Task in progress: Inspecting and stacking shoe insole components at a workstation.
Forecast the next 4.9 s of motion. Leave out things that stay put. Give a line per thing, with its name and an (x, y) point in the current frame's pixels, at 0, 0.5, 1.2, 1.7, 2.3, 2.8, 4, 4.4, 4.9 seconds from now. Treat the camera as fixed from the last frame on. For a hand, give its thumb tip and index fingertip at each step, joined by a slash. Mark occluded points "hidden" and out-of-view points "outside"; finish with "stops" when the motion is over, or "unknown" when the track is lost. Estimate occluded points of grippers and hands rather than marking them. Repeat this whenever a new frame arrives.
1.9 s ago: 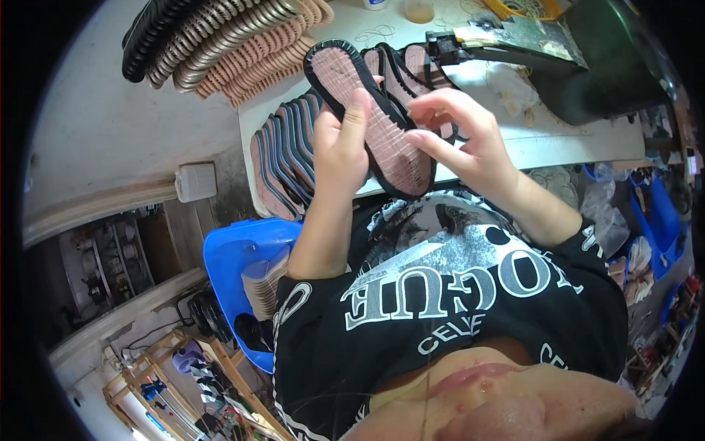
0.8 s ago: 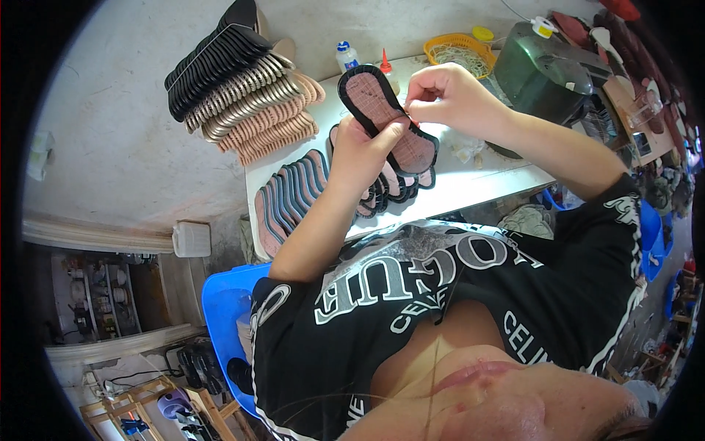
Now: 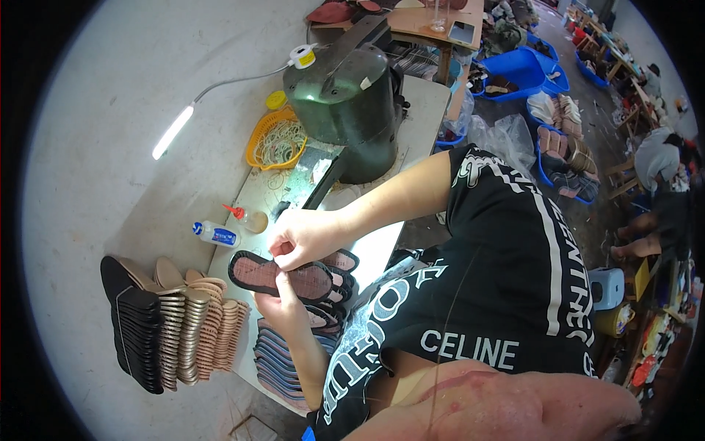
pink insole with black edging: (282, 277) (297, 268) (305, 238) (277, 280) (285, 298) (285, 294) hidden (292, 300) (292, 300)
pink insole with black edging: (278, 391) (278, 391) (278, 391) (278, 391) (278, 391) (278, 391) (282, 293) (301, 277) (285, 263)
left hand: (280, 270)/(272, 263) (280, 258)/(273, 251) (273, 220)/(266, 237) (242, 272)/(249, 274) (256, 309)/(255, 307) (336, 334)/(323, 338) (246, 288)/(240, 285) (276, 259)/(271, 250) (261, 236)/(253, 241)
right hand: (285, 267)/(290, 257) (302, 259)/(301, 249) (326, 246)/(329, 257) (318, 295)/(317, 290) (319, 306)/(325, 306) (339, 319)/(347, 304) (314, 296)/(303, 297) (308, 279)/(318, 280) (317, 271)/(310, 269)

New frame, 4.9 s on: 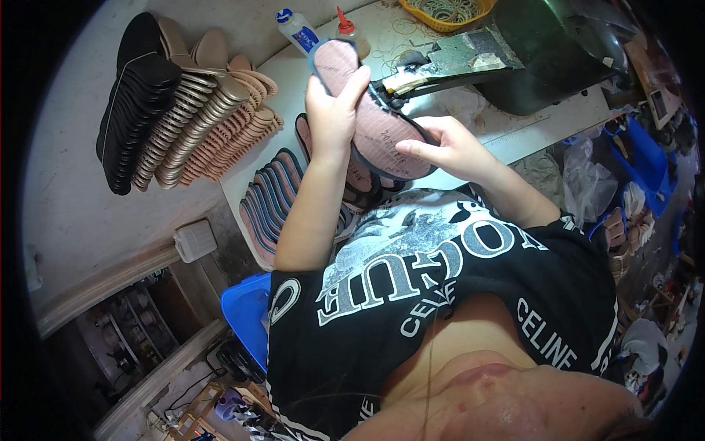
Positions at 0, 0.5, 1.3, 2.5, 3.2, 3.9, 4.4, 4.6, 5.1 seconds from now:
pink insole with black edging: (366, 115) (395, 100) (368, 78) (352, 115) (397, 115) (392, 80) (384, 71) (381, 77) (347, 98)
left hand: (369, 70)/(348, 68) (384, 49)/(357, 55) (369, 41)/(337, 31) (374, 79)/(355, 88) (395, 94)/(373, 106) (377, 52)/(349, 75) (378, 74)/(381, 54) (385, 76)/(375, 64) (384, 82)/(363, 86)
right hand: (402, 152)/(393, 142) (426, 119)/(418, 114) (400, 105)/(390, 112) (401, 75)/(390, 84) (405, 104)/(406, 111) (410, 121)/(398, 133) (398, 93)/(385, 106) (403, 89)/(389, 107) (415, 82)/(402, 97)

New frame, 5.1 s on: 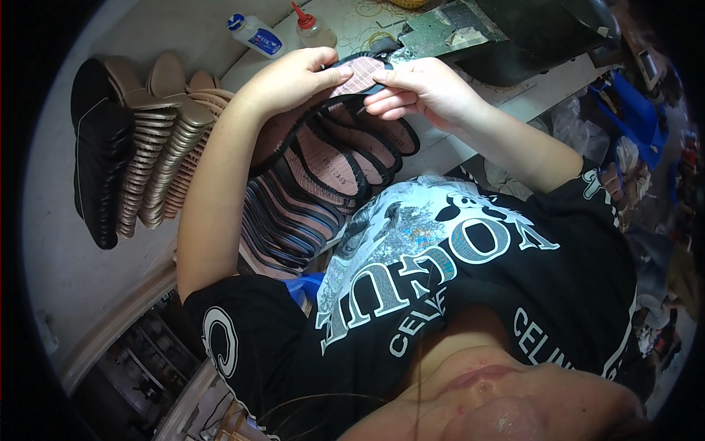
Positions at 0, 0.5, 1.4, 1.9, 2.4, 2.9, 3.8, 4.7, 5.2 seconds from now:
pink insole with black edging: (314, 97) (353, 146) (392, 94) (335, 139) (356, 156) (353, 156) (367, 139) (379, 115) (347, 90)
left hand: (350, 74)/(329, 82) (362, 83)/(346, 104) (354, 51)/(329, 84) (291, 106)/(312, 95) (358, 155)/(349, 134) (347, 164)/(352, 152) (351, 132)/(352, 123) (338, 67)/(325, 76) (289, 51)/(297, 57)
right hand: (383, 71)/(372, 87) (387, 72)/(379, 82) (423, 105)/(412, 112) (383, 169)/(375, 155) (396, 154)/(399, 142) (377, 150)/(381, 138) (383, 125)/(384, 116) (412, 144)/(397, 142) (379, 130)/(383, 127)

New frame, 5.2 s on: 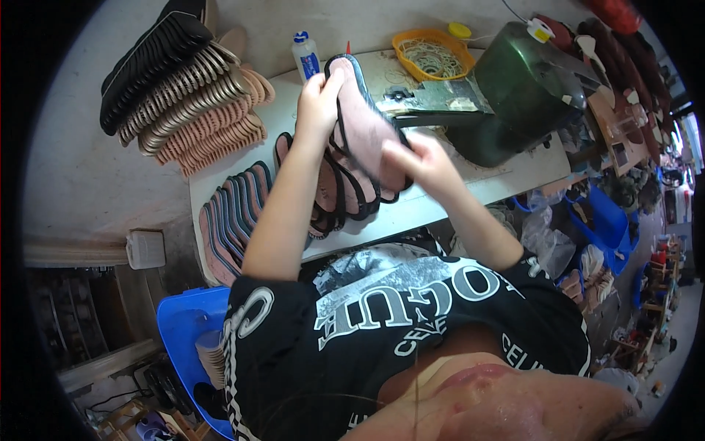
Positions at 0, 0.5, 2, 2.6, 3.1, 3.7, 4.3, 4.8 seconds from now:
pink insole with black edging: (366, 125) (359, 201) (322, 165) (331, 185) stops
pink insole with blue-gray edging: (214, 249) (214, 249) (213, 259) (358, 168) (375, 165) (380, 134) (385, 119) (355, 115)
left hand: (335, 73)/(337, 83) (375, 135)/(399, 160) (216, 248)/(197, 260) (350, 165)/(349, 152) (373, 161)/(363, 151) (377, 92)/(351, 86) (374, 76)/(344, 81) (341, 70)/(340, 69)
right hand: (385, 157)/(386, 161) (383, 170)/(402, 128) (339, 208)/(329, 177) (378, 188)/(361, 190) (381, 195)/(376, 195) (404, 163)/(394, 167) (405, 157)/(390, 167) (373, 164)/(362, 173)

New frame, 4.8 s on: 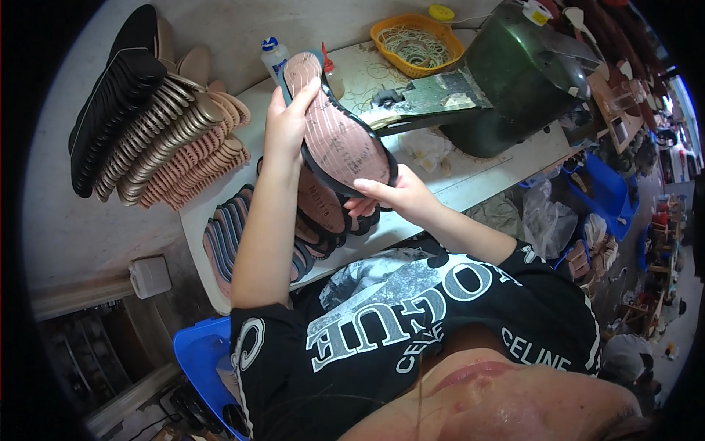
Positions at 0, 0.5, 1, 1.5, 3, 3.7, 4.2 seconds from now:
pink insole with blue-gray edging: (335, 130) (340, 139) (354, 139) (364, 131) (334, 119) (330, 125) (320, 126)
left hand: (313, 81)/(312, 78) (355, 137)/(349, 123) (372, 150)/(357, 131) (350, 99)/(344, 102) (343, 124)/(345, 108) (346, 121)/(348, 113) (346, 110)/(347, 113)
right hand: (361, 182)/(351, 190) (401, 146)/(403, 145) (399, 133)/(389, 137) (389, 166)/(369, 166) (368, 139)/(347, 139) (370, 145)/(353, 153) (379, 119)/(359, 129)

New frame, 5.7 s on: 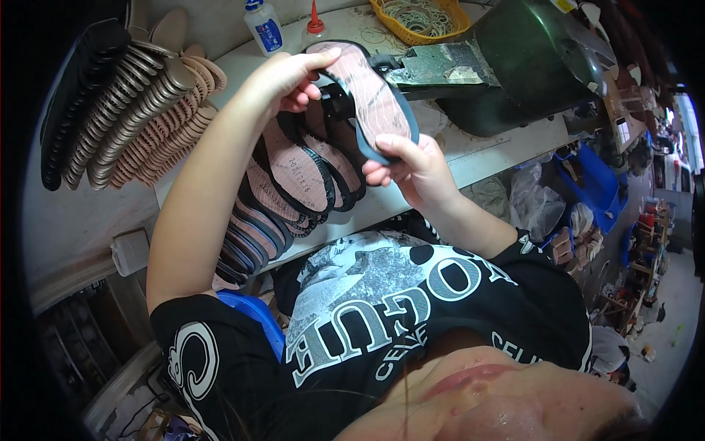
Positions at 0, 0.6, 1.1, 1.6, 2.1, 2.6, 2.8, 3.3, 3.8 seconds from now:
pink insole with blue-gray edging: (363, 97) (352, 76) (333, 85) (309, 85) (314, 147) (389, 138) (388, 117) (324, 170) (321, 180)
left hand: (342, 53)/(319, 80) (349, 82)/(345, 64) (358, 77)/(338, 80) (350, 78)/(325, 84) (356, 86)/(333, 101) (367, 74)/(341, 108) (360, 60)/(335, 92) (305, 107)/(313, 102) (330, 168)/(324, 146)
right hand: (385, 141)/(372, 151) (374, 89)/(354, 100) (379, 81)/(355, 95) (373, 86)/(353, 94) (377, 81)/(360, 93) (403, 152)/(393, 156) (407, 125)/(396, 131) (338, 201)/(326, 199) (352, 204)/(359, 181)

